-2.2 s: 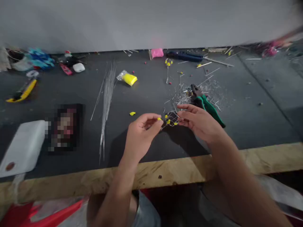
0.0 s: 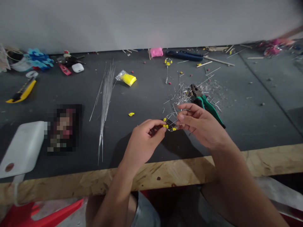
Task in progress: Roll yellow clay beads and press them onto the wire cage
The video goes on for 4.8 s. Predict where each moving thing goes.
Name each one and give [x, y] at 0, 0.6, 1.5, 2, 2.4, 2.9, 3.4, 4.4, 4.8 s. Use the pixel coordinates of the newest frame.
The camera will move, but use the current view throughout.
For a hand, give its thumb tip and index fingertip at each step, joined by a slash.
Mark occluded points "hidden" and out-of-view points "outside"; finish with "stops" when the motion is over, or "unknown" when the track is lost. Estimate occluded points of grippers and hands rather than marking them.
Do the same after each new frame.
wire cage with yellow beads and stem: [171, 122] [172, 122] [172, 122] [173, 122] [173, 121] [177, 117] [169, 118] [161, 118] [158, 118]
left hand: [164, 129]/[166, 126] [165, 129]/[166, 126] [165, 128]/[164, 126] [165, 129]/[166, 129] [167, 129]/[165, 125] [165, 129]/[166, 131] [164, 130]/[163, 134] [154, 127]/[156, 113] [154, 126]/[156, 108]
right hand: [178, 116]/[180, 108] [179, 115]/[180, 107] [180, 115]/[182, 107] [180, 116]/[182, 107] [181, 115]/[183, 106] [186, 109]/[189, 103] [179, 110]/[181, 107] [175, 114]/[175, 109] [167, 116]/[167, 108]

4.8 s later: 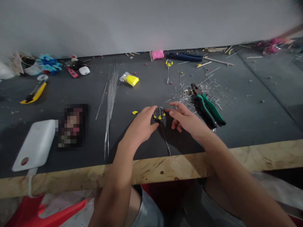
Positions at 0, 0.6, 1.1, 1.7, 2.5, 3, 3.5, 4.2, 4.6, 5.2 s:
wire cage with yellow beads and stem: [160, 115] [153, 104] stops
small yellow clay lump: [135, 112] [135, 112] [142, 115] [151, 118] [164, 124] [164, 126] [142, 118] [161, 123] [161, 125] [157, 126]
left hand: [156, 123]/[158, 106] [169, 147]/[168, 130] [149, 117]/[156, 114] [151, 120]/[152, 117] [164, 127]/[167, 126] [164, 130]/[168, 128] [145, 119]/[147, 116] [163, 126]/[167, 124] [164, 127]/[167, 125] [159, 127]/[161, 131]
right hand: [168, 113]/[169, 106] [181, 109]/[181, 103] [184, 108]/[182, 104] [168, 122]/[166, 119] [165, 125]/[164, 127] [167, 127]/[168, 130] [169, 121]/[170, 124] [166, 123]/[166, 120] stops

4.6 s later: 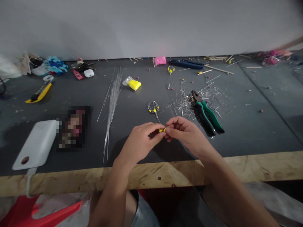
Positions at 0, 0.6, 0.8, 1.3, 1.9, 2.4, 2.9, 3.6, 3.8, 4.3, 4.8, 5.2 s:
small yellow clay lump: [161, 131] [158, 131] [148, 123] [156, 123] [137, 121] stops
left hand: [164, 133]/[167, 131] [159, 132]/[161, 136] [152, 125]/[153, 126] [158, 125]/[162, 121] [142, 122]/[139, 124] [139, 121]/[137, 124] [139, 124]/[138, 121] [168, 123]/[171, 121] [171, 123]/[175, 126] [151, 119]/[157, 120] [166, 151]/[175, 124] [182, 156]/[177, 119]
right hand: [166, 129]/[167, 126] [165, 131]/[167, 128] [168, 128]/[169, 126] [168, 127]/[164, 125] [169, 127]/[171, 129] [170, 125]/[174, 129] [170, 124]/[169, 124] [157, 141]/[154, 138] [156, 140]/[154, 141] [170, 132]/[169, 124] [176, 140]/[175, 119] [187, 149]/[178, 119]

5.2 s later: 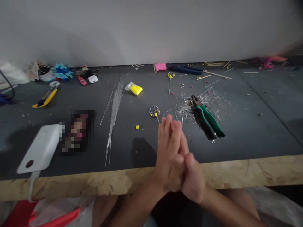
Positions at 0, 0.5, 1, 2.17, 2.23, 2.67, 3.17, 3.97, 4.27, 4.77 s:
rolled yellow clay piece: hidden hidden hidden hidden hidden hidden hidden [176, 150] [164, 145] hidden
left hand: [183, 159]/[178, 122] [151, 147]/[160, 119] [182, 155]/[182, 123] unknown
right hand: [189, 152]/[179, 123] [170, 176]/[169, 130] [178, 149]/[171, 123] [200, 153]/[178, 120] [181, 152]/[168, 125] [185, 143]/[169, 126] unknown

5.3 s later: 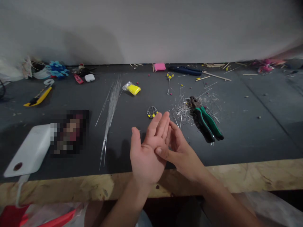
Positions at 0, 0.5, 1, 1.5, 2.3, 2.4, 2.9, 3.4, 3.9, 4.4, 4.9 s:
left hand: [133, 124]/[161, 113] [150, 126]/[163, 124] [148, 126]/[164, 123] [144, 126]/[163, 121] [144, 126]/[154, 120] [144, 126]/[156, 121] [144, 127]/[160, 124] [147, 128]/[162, 125] [149, 128]/[158, 128] [135, 132]/[151, 118] [136, 131]/[152, 119]
right hand: [157, 150]/[165, 118] [154, 152]/[163, 122] [156, 151]/[159, 130] [156, 149]/[158, 133] [156, 150]/[156, 128] [156, 149]/[155, 130] [155, 151]/[155, 139] [155, 152]/[155, 142] [151, 151]/[148, 142] [150, 149]/[152, 144] [150, 151]/[149, 152]

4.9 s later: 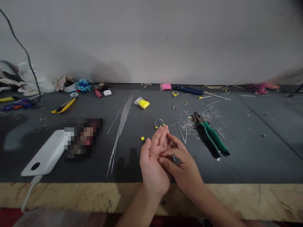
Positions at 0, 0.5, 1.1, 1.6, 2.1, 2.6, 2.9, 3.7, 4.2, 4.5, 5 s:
rolled yellow clay piece: [160, 157] hidden hidden hidden [158, 156] [157, 155] [161, 158] [172, 148] [169, 153] stops
left hand: [148, 138]/[163, 128] [149, 138]/[164, 128] [150, 140]/[166, 129] [150, 139]/[162, 129] [147, 138]/[158, 128] [145, 135]/[156, 126] [148, 135]/[162, 128] [158, 125]/[175, 117] [159, 131]/[176, 127] [158, 132]/[177, 129] [156, 131]/[177, 124]
right hand: [160, 158]/[159, 159] [161, 157]/[159, 159] [162, 158]/[165, 157] [160, 158]/[161, 157] [160, 159]/[156, 157] [165, 157]/[166, 148] [170, 153]/[174, 133] [175, 147]/[174, 131] [176, 145]/[175, 132] [173, 149]/[172, 135] [172, 151]/[173, 132]

